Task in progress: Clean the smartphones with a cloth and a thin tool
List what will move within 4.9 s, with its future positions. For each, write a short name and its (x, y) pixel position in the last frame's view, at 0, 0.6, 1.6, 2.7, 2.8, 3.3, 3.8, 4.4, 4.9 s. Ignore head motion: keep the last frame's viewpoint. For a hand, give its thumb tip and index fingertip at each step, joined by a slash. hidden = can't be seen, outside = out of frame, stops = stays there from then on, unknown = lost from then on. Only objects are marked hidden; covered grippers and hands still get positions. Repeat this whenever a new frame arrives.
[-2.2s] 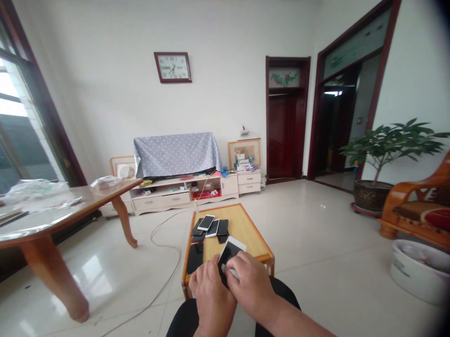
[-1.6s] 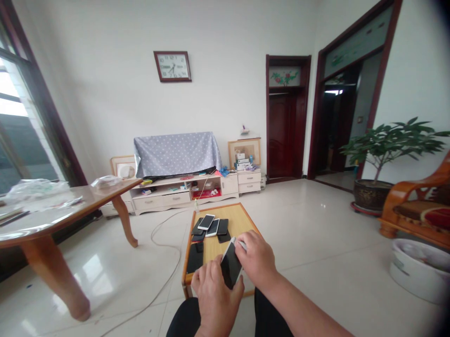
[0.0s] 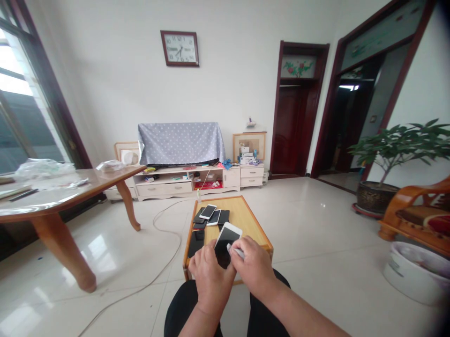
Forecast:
white smartphone: (226, 245) (229, 247) (235, 247) (234, 244) (235, 244) (239, 236) (232, 238) (234, 239) (229, 245)
small white cleaning cloth: (237, 252) (239, 237) (244, 226) (244, 233) (245, 233) (252, 224) (252, 225) (250, 227) (241, 237)
left hand: (229, 256)/(216, 242) (230, 257)/(223, 242) (236, 258)/(228, 240) (228, 255)/(234, 233) (229, 254)/(234, 232) (232, 243)/(226, 225) (228, 243)/(228, 239) (235, 244)/(236, 240) (231, 247)/(234, 244)
right hand: (239, 244)/(238, 247) (237, 237)/(236, 240) (240, 226)/(239, 228) (243, 235)/(235, 230) (243, 235)/(235, 230) (249, 228)/(244, 223) (252, 225)/(248, 222) (248, 225)/(248, 226) (239, 233)/(239, 237)

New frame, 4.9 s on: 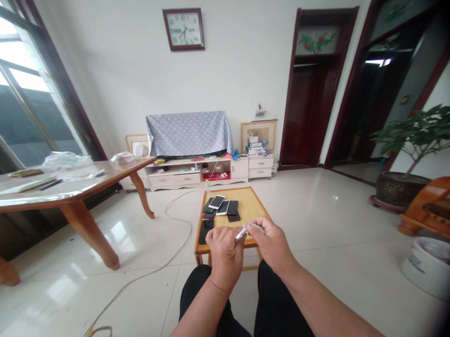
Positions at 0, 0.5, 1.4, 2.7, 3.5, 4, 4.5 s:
small white cleaning cloth: (253, 227) (247, 235) (254, 231) (262, 227) (260, 233) (259, 229) (263, 229)
right hand: (250, 224)/(250, 227) (246, 229)/(245, 232) (254, 225)/(252, 227) (258, 225)/(257, 229) stops

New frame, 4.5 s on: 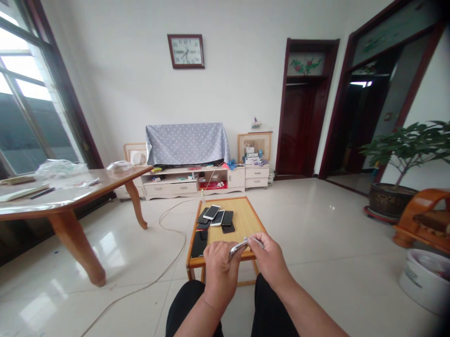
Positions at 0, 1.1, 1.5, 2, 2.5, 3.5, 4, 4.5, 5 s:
white smartphone: (237, 249) (236, 252) (240, 252) (240, 256) (236, 259) (235, 255) (236, 250) (231, 239) (237, 245)
small white cleaning cloth: (252, 241) (247, 249) (250, 246) (254, 247) (245, 253) (245, 250) (248, 244) (242, 235) (250, 241)
left hand: (240, 251)/(242, 251) (241, 253)/(243, 253) (243, 252)/(245, 254) (242, 257)/(244, 257) (241, 257)/(243, 260) (237, 255)/(239, 257) (239, 249)/(241, 249) (233, 241)/(236, 242) (237, 247)/(238, 244)
right hand: (248, 239)/(248, 243) (246, 243)/(246, 247) (249, 243)/(248, 246) (248, 245)/(248, 250) (247, 248)/(246, 252) (243, 245)/(242, 248) (245, 241)/(244, 243) (240, 232)/(239, 236) (244, 237)/(242, 239)

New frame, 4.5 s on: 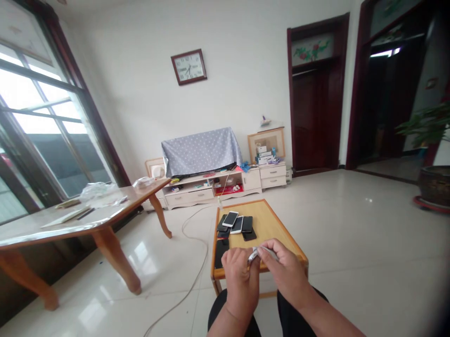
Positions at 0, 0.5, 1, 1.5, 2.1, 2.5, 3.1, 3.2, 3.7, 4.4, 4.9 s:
white smartphone: (252, 256) (259, 262) (255, 268) (260, 270) (255, 272) (253, 278) (247, 284) (247, 281) (248, 282) (249, 281) (252, 283)
small white cleaning cloth: (264, 252) (274, 258) (270, 259) (277, 260) (269, 264) (267, 267) (257, 278) (261, 272) (264, 270) (262, 277) (277, 273)
left hand: (254, 258)/(257, 259) (260, 265)/(260, 262) (262, 270)/(264, 266) (263, 276)/(266, 270) (260, 277)/(262, 273) (258, 281)/(261, 279) (252, 283)/(256, 286) (251, 284)/(255, 284) (251, 287)/(255, 284) (255, 283)/(257, 283) (248, 276)/(250, 278)
right hand: (261, 249)/(260, 252) (266, 254)/(264, 255) (271, 255)/(270, 257) (272, 258)/(272, 262) (267, 262)/(266, 264) (263, 267)/(265, 271) (257, 273)/(257, 276) (258, 270)/(259, 274) (257, 270)/(258, 275) (260, 273)/(258, 277) (272, 270)/(269, 270)

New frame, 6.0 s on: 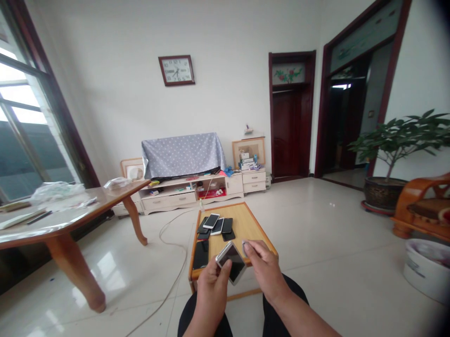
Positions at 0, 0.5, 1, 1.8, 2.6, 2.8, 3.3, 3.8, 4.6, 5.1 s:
white smartphone: (231, 263) (230, 265) (232, 261) (232, 260) (228, 262) (226, 262) (227, 259) (225, 263) (215, 257) (223, 249)
small white cleaning cloth: (246, 247) (238, 264) (241, 255) (244, 249) (238, 253) (237, 254) (239, 249) (234, 259) (221, 246) (240, 232)
left hand: (231, 261)/(233, 254) (234, 267)/(239, 269) (233, 269)/(237, 266) (233, 269)/(238, 265) (229, 268)/(233, 265) (228, 267)/(233, 265) (228, 266)/(232, 263) (230, 265)/(235, 267) (220, 257)/(224, 259) (226, 256)/(230, 250)
right hand: (247, 245)/(241, 243) (237, 257)/(236, 261) (240, 252)/(238, 256) (239, 251)/(239, 256) (236, 251)/(234, 254) (234, 251)/(233, 254) (235, 249)/(233, 252) (235, 251)/(233, 255) (223, 241)/(221, 244) (233, 234)/(231, 237)

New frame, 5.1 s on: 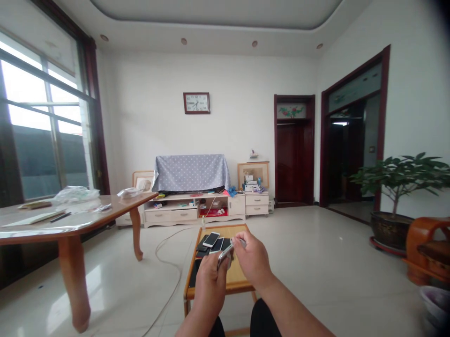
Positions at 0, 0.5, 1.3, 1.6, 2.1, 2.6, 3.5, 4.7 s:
white smartphone: (225, 255) (229, 262) (234, 269) (239, 261) (232, 257) (231, 264) (230, 261) (233, 265)
small white cleaning cloth: (239, 242) (233, 245) (243, 245) (248, 239) (248, 246) (243, 250) (241, 252) (243, 258)
left hand: (227, 260)/(230, 257) (232, 260)/(234, 262) (232, 263)/(230, 262) (235, 267)/(239, 265) (230, 265)/(230, 263) (231, 267)/(233, 266) (226, 267)/(230, 265) (230, 272)/(232, 270)
right hand: (234, 242)/(232, 244) (237, 245)/(232, 243) (240, 244)/(237, 242) (247, 238)/(245, 235) (252, 241)/(249, 239) (248, 245)/(245, 245) (242, 250)/(239, 249) (243, 255)/(241, 255)

